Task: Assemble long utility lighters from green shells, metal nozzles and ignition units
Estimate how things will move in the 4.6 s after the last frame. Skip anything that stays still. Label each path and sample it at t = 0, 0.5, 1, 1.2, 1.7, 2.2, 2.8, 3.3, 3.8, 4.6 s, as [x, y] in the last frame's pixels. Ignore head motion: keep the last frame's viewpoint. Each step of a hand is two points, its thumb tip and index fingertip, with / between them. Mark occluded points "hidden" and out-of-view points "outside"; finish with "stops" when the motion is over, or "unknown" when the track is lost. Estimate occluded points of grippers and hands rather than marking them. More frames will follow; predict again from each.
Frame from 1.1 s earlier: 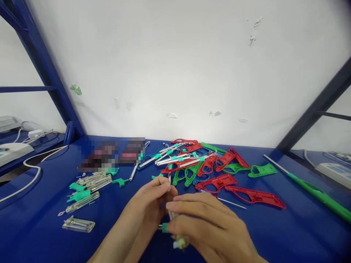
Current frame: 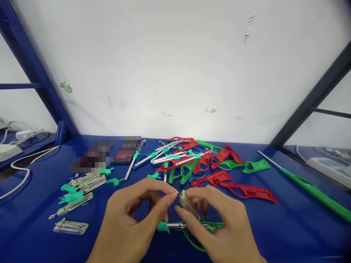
clear plastic gas cartridge: [190, 207] [192, 209] [189, 214] [188, 214] [191, 219] [225, 203] [237, 230] [235, 229] stops
green lighter half-shell with metal nozzle: [201, 231] [201, 231] [201, 231] [201, 231] [201, 231] [201, 231] [210, 235] [213, 235] [217, 237] [217, 234]
left hand: [177, 194]/[175, 200] [168, 200]/[181, 200] [163, 209]/[178, 216] [162, 213]/[178, 217] [163, 213]/[178, 221] [183, 209]/[193, 210] [201, 217]/[206, 228] [203, 230]/[213, 228] [206, 223]/[206, 233] [206, 215]/[209, 226]
right hand: [181, 206]/[183, 202] [185, 207]/[188, 205] [187, 213]/[184, 207] [188, 217]/[182, 208] [189, 222]/[185, 214] [217, 207]/[211, 196] [233, 232]/[226, 225] stops

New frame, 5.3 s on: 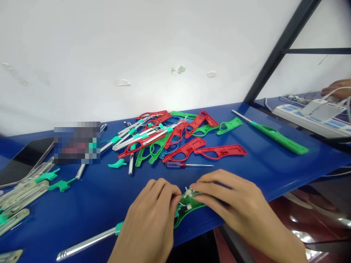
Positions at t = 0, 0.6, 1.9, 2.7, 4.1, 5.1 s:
left hand: [173, 194]/[180, 203] [172, 198]/[178, 205] [161, 210]/[180, 205] unknown
right hand: [198, 195]/[191, 192] [197, 197]/[190, 194] [198, 199]/[189, 196] [202, 204]/[190, 204] stops

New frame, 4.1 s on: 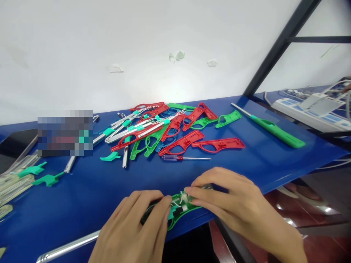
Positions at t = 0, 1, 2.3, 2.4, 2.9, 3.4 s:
left hand: [159, 212]/[172, 200] [159, 217]/[169, 201] [156, 217]/[170, 200] [157, 217]/[171, 200] [165, 204]/[175, 199] [166, 205]/[175, 201]
right hand: [197, 199]/[187, 198] [196, 199]/[186, 196] [196, 194]/[182, 195] [196, 195]/[182, 195] [196, 195]/[185, 196] [198, 193]/[190, 188]

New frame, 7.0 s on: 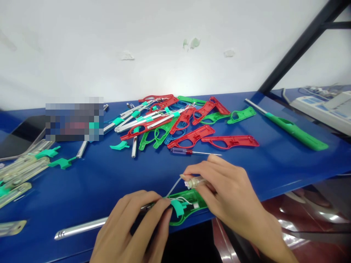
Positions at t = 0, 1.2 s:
clear plastic gas cartridge: [197, 182] [204, 194]
right hand: [194, 175]/[185, 178] [200, 185]/[191, 188]

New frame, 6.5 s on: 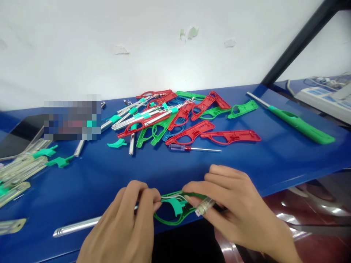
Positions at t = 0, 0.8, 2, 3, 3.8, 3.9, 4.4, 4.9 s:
clear plastic gas cartridge: [206, 205] [209, 209] [204, 229] [205, 227] stops
right hand: [191, 199]/[183, 193] [192, 199]/[181, 190] [187, 215]/[175, 208] [188, 216]/[176, 208] [191, 213]/[175, 207] stops

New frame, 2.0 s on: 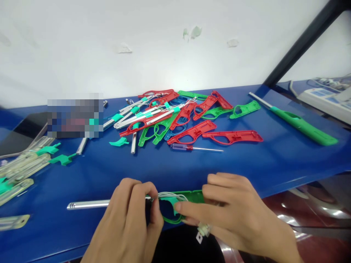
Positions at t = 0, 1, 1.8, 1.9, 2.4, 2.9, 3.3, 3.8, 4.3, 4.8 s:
clear plastic gas cartridge: [206, 228] [206, 226] [206, 226] [206, 226] [206, 226] [207, 225] [224, 211] [222, 207] stops
green lighter half-shell with metal nozzle: [171, 204] [171, 202] [171, 202] [171, 202] [171, 203] [174, 203] [178, 203] [178, 201] [180, 200] [186, 200]
left hand: [153, 203]/[152, 196] [150, 204]/[164, 193] [151, 200]/[161, 197] [150, 201]/[162, 198] [150, 202]/[163, 194] [139, 210]/[174, 199] [150, 210]/[177, 197] [141, 203]/[175, 192] [155, 212]/[183, 203] [170, 195]/[179, 203]
right hand: [189, 213]/[177, 207] [190, 214]/[177, 207] [193, 212]/[177, 206] [193, 212]/[177, 206] [192, 213]/[176, 205] [195, 213]/[178, 205] [202, 216]/[190, 180] [200, 208]/[191, 187] [199, 207]/[191, 187] [199, 208]/[193, 189]

